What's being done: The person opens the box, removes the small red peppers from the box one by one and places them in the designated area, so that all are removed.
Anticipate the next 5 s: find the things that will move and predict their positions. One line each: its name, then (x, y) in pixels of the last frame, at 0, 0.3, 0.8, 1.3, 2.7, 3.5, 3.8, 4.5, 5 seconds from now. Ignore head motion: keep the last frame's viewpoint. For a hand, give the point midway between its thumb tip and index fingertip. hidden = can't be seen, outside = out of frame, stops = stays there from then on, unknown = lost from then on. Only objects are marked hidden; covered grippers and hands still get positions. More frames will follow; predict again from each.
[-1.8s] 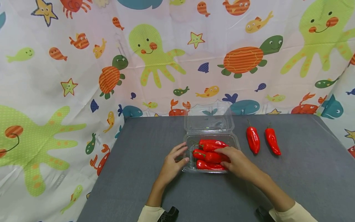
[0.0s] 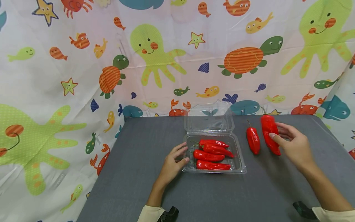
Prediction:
small red pepper: (271, 134) (277, 131) (285, 135) (286, 139) (285, 142) stops
right hand: (273, 128) (281, 128) (290, 133) (291, 137) (293, 136) (262, 134) (247, 137) (220, 147) (215, 149)

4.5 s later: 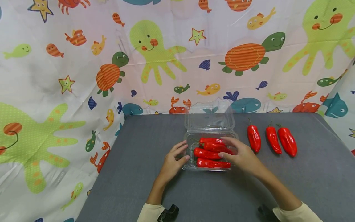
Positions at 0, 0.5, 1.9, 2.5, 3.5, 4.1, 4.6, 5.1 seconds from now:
small red pepper: (218, 148) (218, 148) (213, 150) (217, 148) (247, 136) (277, 131) (297, 133) (305, 137)
right hand: (221, 146) (215, 148) (215, 149) (217, 146) (251, 132) (280, 129) (300, 131) (311, 136)

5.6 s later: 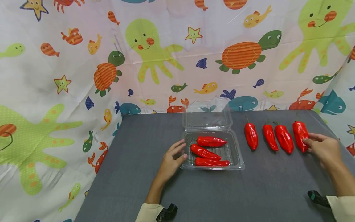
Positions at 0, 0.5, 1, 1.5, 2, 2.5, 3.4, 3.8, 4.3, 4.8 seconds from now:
right hand: (308, 137) (308, 140) (312, 138) (308, 134) (280, 131) (256, 134) (218, 155) (212, 159) stops

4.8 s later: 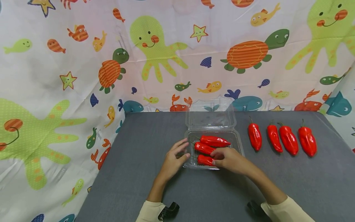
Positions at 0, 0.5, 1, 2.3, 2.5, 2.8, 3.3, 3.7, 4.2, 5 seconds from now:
small red pepper: (210, 162) (212, 162) (213, 161) (230, 148) (234, 148) (242, 151) (255, 157) (261, 163) (264, 169) (264, 171)
right hand: (212, 159) (213, 160) (214, 160) (230, 142) (235, 142) (244, 145) (257, 151) (263, 156) (266, 161) (265, 165)

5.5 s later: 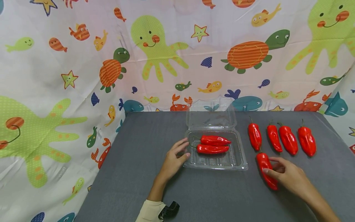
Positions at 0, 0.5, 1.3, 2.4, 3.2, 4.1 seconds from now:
right hand: (266, 163) (264, 156) (243, 145) (216, 147) (212, 150) (209, 151)

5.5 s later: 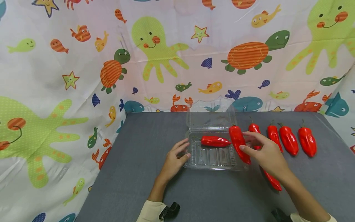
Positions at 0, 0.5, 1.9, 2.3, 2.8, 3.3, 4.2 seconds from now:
small red pepper: (239, 144) (256, 150) (285, 170) stops
right hand: (242, 139) (259, 146) (287, 166) (287, 169) (288, 165) (282, 151) (241, 142)

